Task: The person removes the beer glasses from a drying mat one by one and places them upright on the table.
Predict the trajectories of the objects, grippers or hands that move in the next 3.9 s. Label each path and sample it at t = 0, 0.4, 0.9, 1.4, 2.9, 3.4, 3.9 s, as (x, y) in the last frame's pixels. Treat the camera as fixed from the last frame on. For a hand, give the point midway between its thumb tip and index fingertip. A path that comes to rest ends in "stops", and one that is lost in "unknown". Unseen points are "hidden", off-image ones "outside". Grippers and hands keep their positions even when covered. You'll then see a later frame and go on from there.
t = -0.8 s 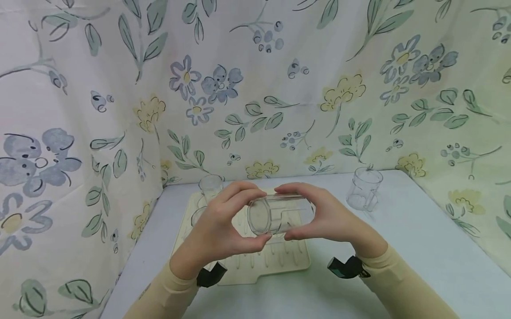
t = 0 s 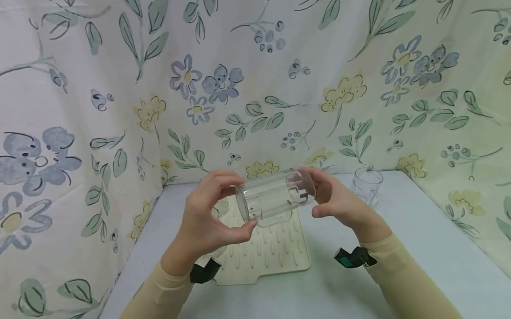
clear beer glass with handle: (275, 196) (274, 190) (277, 191) (279, 189) (277, 192) (280, 187) (298, 172)
left hand: (248, 203) (244, 201) (245, 202) (247, 201) (257, 203) (251, 199) (229, 185)
right hand: (299, 191) (292, 199) (294, 205) (295, 205) (296, 214) (300, 206) (312, 186)

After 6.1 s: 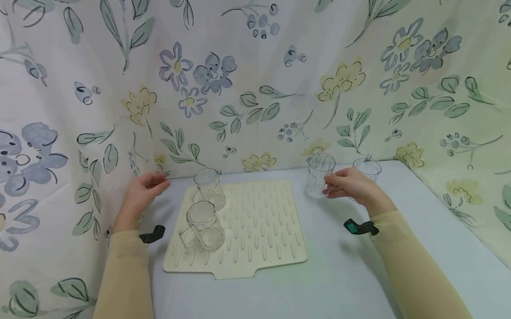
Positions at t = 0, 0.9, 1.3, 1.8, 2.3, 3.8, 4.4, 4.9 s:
left hand: (166, 180) (185, 198) stops
right hand: (324, 181) (324, 185) (325, 185) (327, 184) (333, 175) (221, 198) (204, 215) (201, 226)

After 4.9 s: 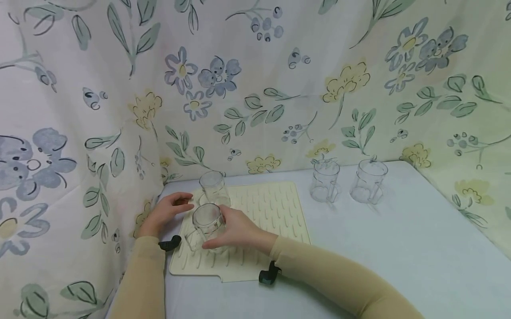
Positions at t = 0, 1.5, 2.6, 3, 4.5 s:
clear beer glass with handle: (210, 227) (207, 221) (223, 197) (243, 184) (301, 176)
right hand: (207, 228) (200, 226) (215, 207) (233, 197) (292, 186)

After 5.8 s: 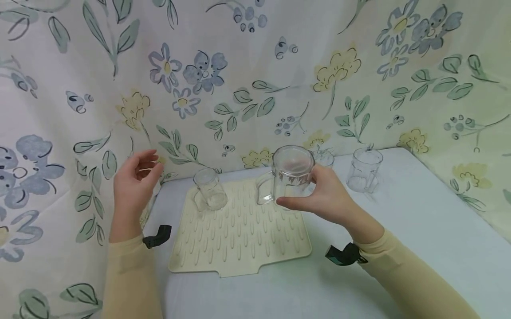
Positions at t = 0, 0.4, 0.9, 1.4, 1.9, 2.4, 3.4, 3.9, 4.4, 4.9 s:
clear beer glass with handle: (291, 175) (287, 179) (276, 189) (267, 196) (260, 203) (258, 206) (257, 202) (253, 194) (247, 180) (248, 176)
left hand: (156, 156) (176, 159) (204, 170) (234, 185) (257, 201) (263, 204) (258, 202) (241, 190) (226, 179) (225, 178)
right hand: (281, 186) (276, 191) (265, 202) (258, 210) (253, 217) (252, 222) (255, 212) (268, 197) (280, 186) (269, 199)

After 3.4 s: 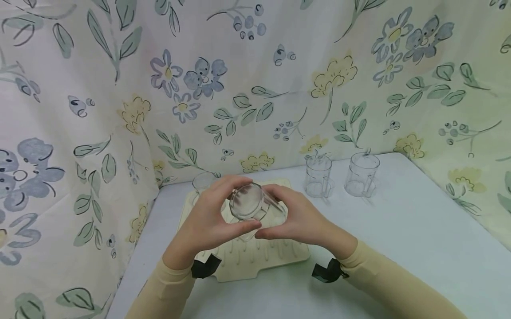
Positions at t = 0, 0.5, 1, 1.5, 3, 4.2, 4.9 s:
clear beer glass with handle: (255, 206) (252, 197) (246, 184) (247, 180) (258, 182) (263, 185) (272, 178)
left hand: (256, 205) (240, 194) (225, 182) (224, 182) (236, 187) (256, 201) (205, 176)
right hand: (254, 216) (267, 200) (278, 190) (268, 203) (276, 210) (287, 208) (296, 202)

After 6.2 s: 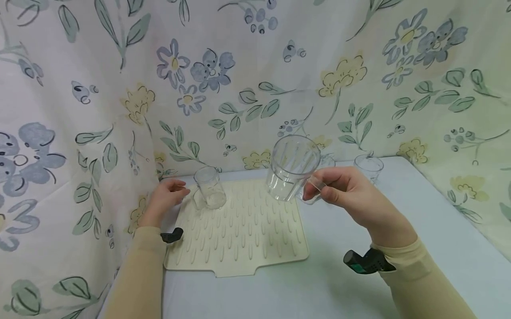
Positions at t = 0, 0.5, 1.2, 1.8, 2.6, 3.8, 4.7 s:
clear beer glass with handle: (291, 168) (291, 169) (309, 162) (349, 178) (381, 199) (388, 214) (387, 215)
right hand: (313, 194) (312, 194) (332, 187) (369, 202) (401, 223) (403, 233) (402, 235)

